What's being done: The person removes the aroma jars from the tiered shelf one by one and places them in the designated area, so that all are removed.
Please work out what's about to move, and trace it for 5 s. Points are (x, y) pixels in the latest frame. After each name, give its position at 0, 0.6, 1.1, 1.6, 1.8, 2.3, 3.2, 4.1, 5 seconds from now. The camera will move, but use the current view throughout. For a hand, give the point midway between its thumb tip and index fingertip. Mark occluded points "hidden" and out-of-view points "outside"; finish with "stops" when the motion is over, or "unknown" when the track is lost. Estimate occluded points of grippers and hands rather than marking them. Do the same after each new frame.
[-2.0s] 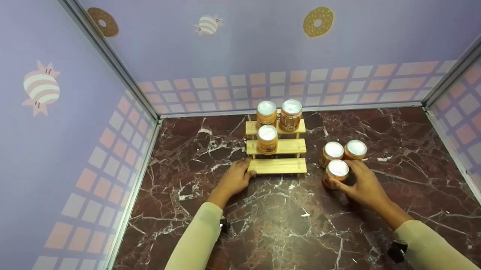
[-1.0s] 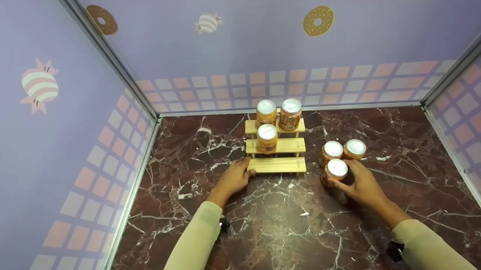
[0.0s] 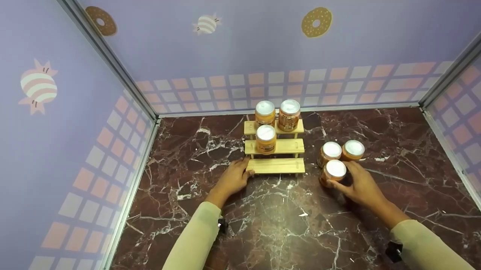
right hand: (331, 170) (330, 170) (330, 170) (331, 170) (332, 169) (335, 162) (309, 150) (285, 145) (269, 138)

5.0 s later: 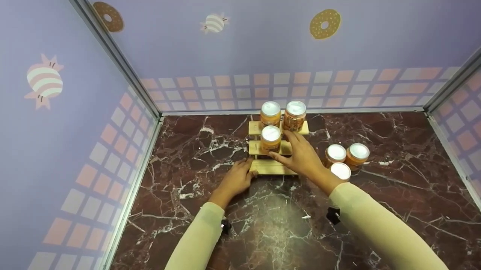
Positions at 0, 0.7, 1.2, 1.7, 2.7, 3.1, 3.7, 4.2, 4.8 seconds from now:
orange can with silver top: (271, 140) (271, 140) (270, 139) (271, 140) (284, 143) (296, 145) (310, 146) (320, 147) (335, 148)
right hand: (274, 139) (270, 136) (268, 136) (267, 136) (282, 138) (292, 141) (307, 142) (317, 142) (333, 143)

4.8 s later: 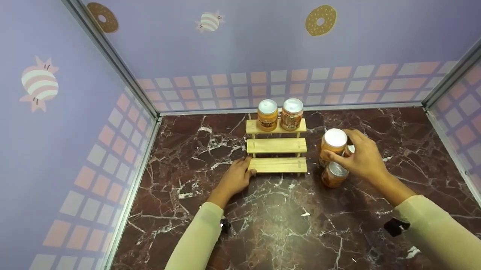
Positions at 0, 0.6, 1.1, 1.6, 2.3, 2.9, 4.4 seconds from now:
orange can with silver top: (333, 145) (346, 146) (353, 148) (362, 151) (368, 156) (365, 165) (360, 171)
right hand: (330, 140) (343, 141) (350, 143) (360, 147) (364, 153) (361, 161) (356, 167)

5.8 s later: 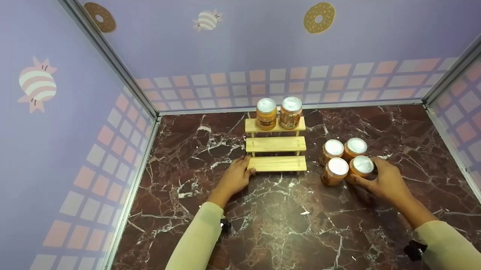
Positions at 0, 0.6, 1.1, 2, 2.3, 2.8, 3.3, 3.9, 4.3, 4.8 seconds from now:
right hand: (355, 166) (355, 166) (355, 166) (354, 166) (354, 167) (354, 167) (354, 167) (357, 165) (362, 164) (361, 157)

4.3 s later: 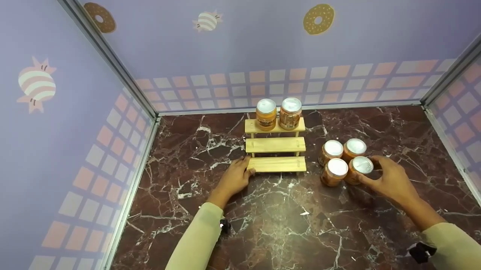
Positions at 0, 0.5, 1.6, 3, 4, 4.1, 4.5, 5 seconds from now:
right hand: (361, 164) (360, 158) (346, 142) (313, 124) (304, 114) (303, 114) (298, 112) (295, 111)

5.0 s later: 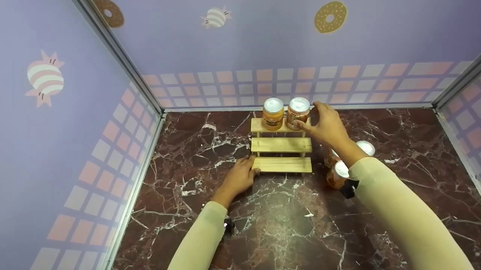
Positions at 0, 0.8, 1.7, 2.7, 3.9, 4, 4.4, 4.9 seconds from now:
orange-brown printed can with silver top: (298, 113) (298, 113) (298, 114) (304, 115) (322, 134) (322, 136) (326, 141) (333, 147)
right hand: (303, 111) (296, 109) (296, 110) (302, 111) (317, 130) (319, 131) (323, 136) (330, 142)

